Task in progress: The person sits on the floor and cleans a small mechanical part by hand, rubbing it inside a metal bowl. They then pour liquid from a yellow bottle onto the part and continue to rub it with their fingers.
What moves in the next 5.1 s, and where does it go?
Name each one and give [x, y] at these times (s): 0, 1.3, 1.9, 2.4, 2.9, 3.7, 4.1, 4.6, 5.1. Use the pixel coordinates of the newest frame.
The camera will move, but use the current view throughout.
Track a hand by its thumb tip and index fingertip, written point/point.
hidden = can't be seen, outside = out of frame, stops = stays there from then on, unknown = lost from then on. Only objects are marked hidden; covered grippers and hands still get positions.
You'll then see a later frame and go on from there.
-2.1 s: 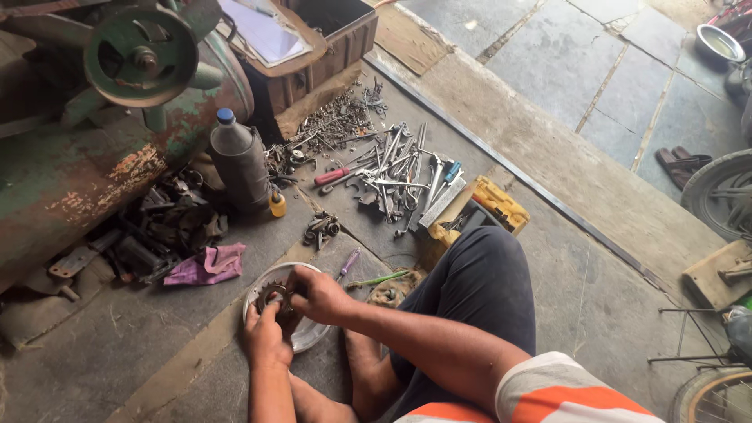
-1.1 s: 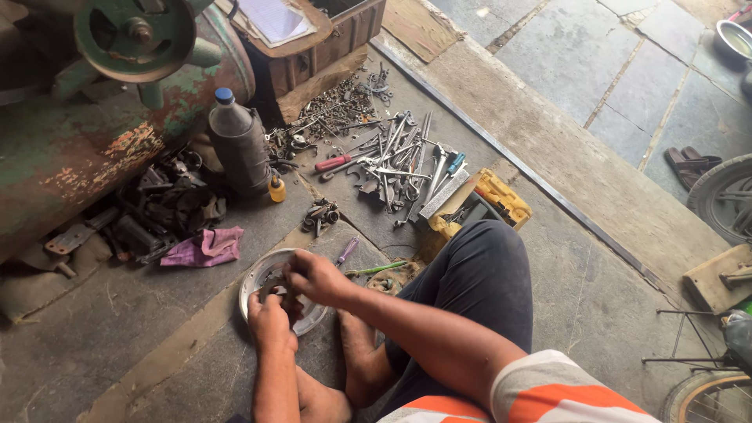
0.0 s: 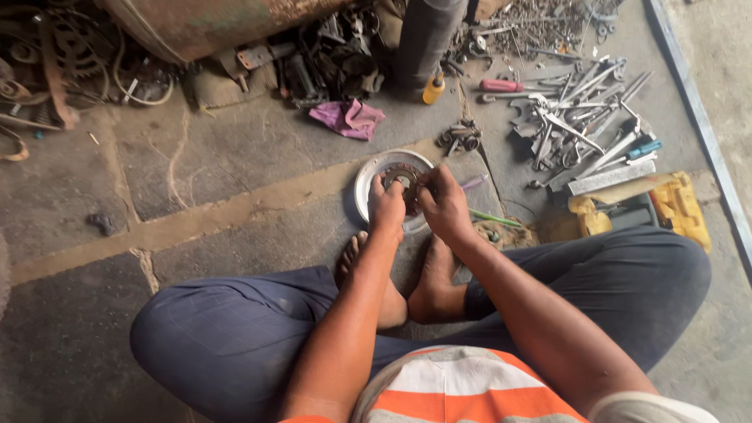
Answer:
left hand: [402, 180]/[395, 167] [405, 184]/[401, 170] [402, 177]/[399, 164] [408, 182]/[402, 162] [409, 184]/[410, 169] [413, 185]/[415, 166] [412, 186]/[416, 172] stops
right hand: [424, 187]/[426, 182] [426, 182]/[426, 176] [446, 158]/[444, 154] [425, 170]/[428, 157] [420, 180]/[412, 161] [418, 171]/[423, 170] [418, 174]/[427, 174] [422, 177]/[418, 170] [424, 179]/[428, 179]

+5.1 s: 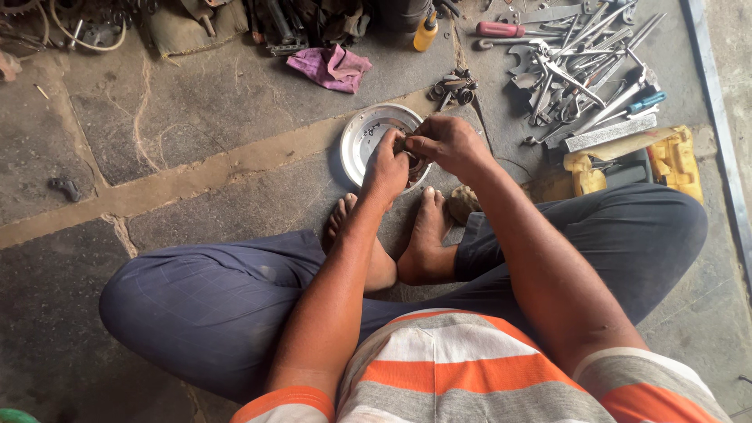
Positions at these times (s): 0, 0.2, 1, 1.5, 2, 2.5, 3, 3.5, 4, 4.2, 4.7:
small toothed freewheel sprocket: [407, 152] [407, 136] [404, 148] [407, 135] [405, 148] [406, 146] [401, 141] [402, 140] [405, 151] [399, 138] [401, 142]
right hand: [417, 144]/[422, 144] [423, 131]/[423, 127] [411, 135]/[420, 140] [419, 129]/[416, 125] [415, 135]/[422, 136] [414, 141]/[413, 139] [419, 134]/[413, 131] [415, 137]/[413, 136] [410, 141]/[415, 141] [415, 138]/[411, 131] [413, 138]/[409, 132]

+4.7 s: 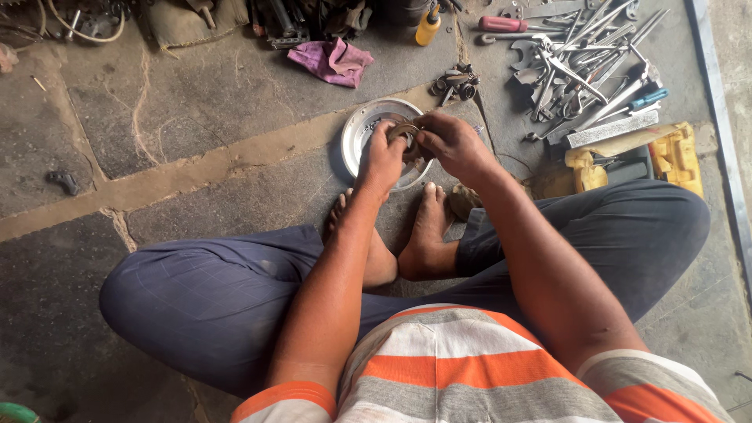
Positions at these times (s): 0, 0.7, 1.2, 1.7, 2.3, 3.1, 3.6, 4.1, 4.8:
small toothed freewheel sprocket: [403, 139] [407, 137] [394, 133] [406, 132] [411, 138] [400, 128] [407, 140] [413, 158] [401, 131]
left hand: [404, 139]/[401, 125] [410, 141]/[401, 128] [396, 136]/[391, 116] [403, 137]/[402, 116] [408, 142]/[410, 125] [397, 133]/[391, 110] [407, 144]/[411, 123] [409, 154]/[411, 132] [401, 127]/[397, 109]
right hand: [415, 134]/[411, 128] [416, 130]/[417, 127] [443, 112]/[433, 108] [424, 131]/[428, 123] [420, 126]/[419, 121] [425, 121]/[428, 116] [426, 126]/[425, 119] [423, 141]/[424, 130] [425, 128]/[429, 120]

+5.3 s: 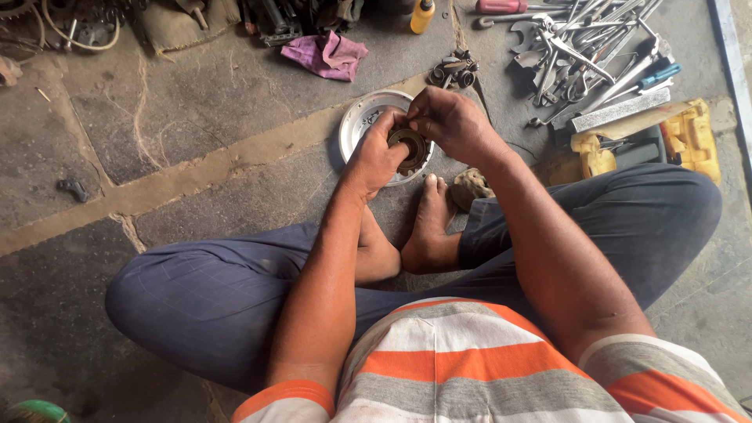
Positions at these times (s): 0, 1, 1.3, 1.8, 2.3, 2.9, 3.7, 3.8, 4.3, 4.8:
small toothed freewheel sprocket: [408, 149] [393, 134] [397, 130] [379, 112] [383, 114] [394, 117] [394, 122] [396, 119] [396, 124] [393, 131]
small thin metal scraper: [410, 114] [408, 119] [413, 99] [420, 104] [416, 98] [410, 102] [406, 107] [406, 107] hidden hidden
left hand: [410, 145]/[414, 128] [388, 137]/[387, 111] [396, 130]/[392, 108] [380, 117]/[370, 93] [385, 119]/[377, 93] [391, 127]/[393, 100] [394, 130]/[397, 103] [392, 130]/[396, 102] [393, 134]/[395, 110] [394, 133]/[397, 113]
right hand: [412, 127]/[412, 120] [412, 123]/[418, 118] [420, 102]/[424, 97] [438, 105]/[420, 98] [422, 104]/[423, 95] [421, 103]/[418, 97] [411, 121]/[404, 113] [415, 116]/[409, 104] [414, 120]/[408, 108] [407, 128]/[401, 125]

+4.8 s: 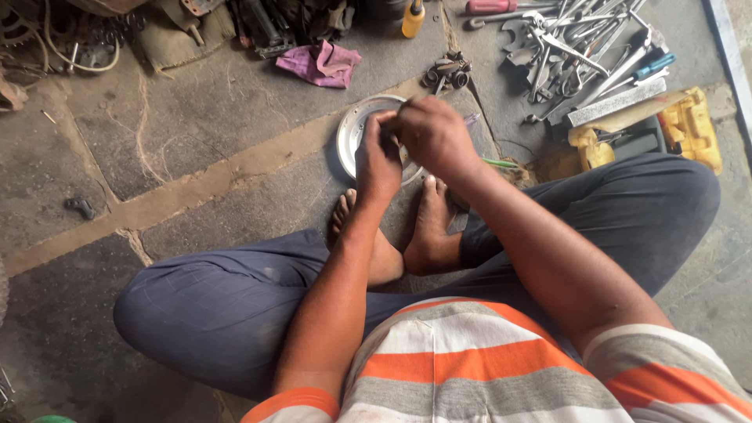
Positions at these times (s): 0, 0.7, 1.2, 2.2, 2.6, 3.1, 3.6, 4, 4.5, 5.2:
small toothed freewheel sprocket: [389, 134] [374, 115] [379, 118] [393, 125] [400, 139] [389, 136] [401, 138] [389, 131] stops
small thin metal scraper: hidden [429, 102] [422, 103] [407, 104] [406, 108] [405, 112] hidden hidden hidden [415, 105]
left hand: [390, 136]/[392, 116] [364, 124]/[355, 93] [372, 119]/[360, 97] [388, 127]/[378, 103] [398, 136]/[393, 115] [386, 130]/[378, 112] [397, 135]/[387, 122] [386, 127]/[382, 111] [389, 130]/[378, 118] [391, 130]/[384, 115]
right hand: [402, 131]/[396, 128] [439, 105]/[438, 96] [434, 105]/[440, 78] [414, 109]/[417, 104] [419, 102]/[416, 100] [409, 117]/[413, 113] [413, 119]/[415, 115] [413, 116]/[415, 110] [409, 117]/[412, 112] [419, 105]/[419, 103]

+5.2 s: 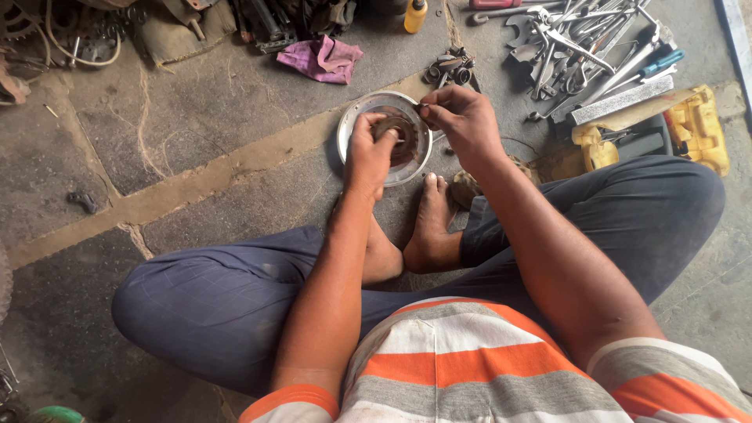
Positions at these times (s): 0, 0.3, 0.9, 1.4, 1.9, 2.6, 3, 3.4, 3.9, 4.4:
small toothed freewheel sprocket: [395, 136] [395, 135] [407, 160] [395, 144] [386, 130] [396, 120] [392, 123] [378, 127] [376, 136] [381, 133]
small thin metal scraper: [419, 107] [413, 117] hidden hidden [420, 106] [416, 107] [416, 112] [435, 109] hidden hidden
left hand: [396, 132]/[389, 117] [393, 133]/[386, 117] [403, 153]/[406, 136] [394, 137]/[396, 123] [385, 130]/[382, 118] [348, 114]/[381, 102] [344, 116]/[375, 106] [372, 127]/[365, 114] [378, 136]/[368, 124] [383, 136]/[372, 126]
right hand: [423, 107]/[424, 105] [417, 123]/[415, 117] [412, 141]/[406, 135] [411, 125]/[409, 119] [422, 104]/[420, 102] [424, 104]/[425, 102] [424, 106]/[423, 104] [443, 112]/[435, 106] [495, 132]/[498, 122] [439, 27]/outside

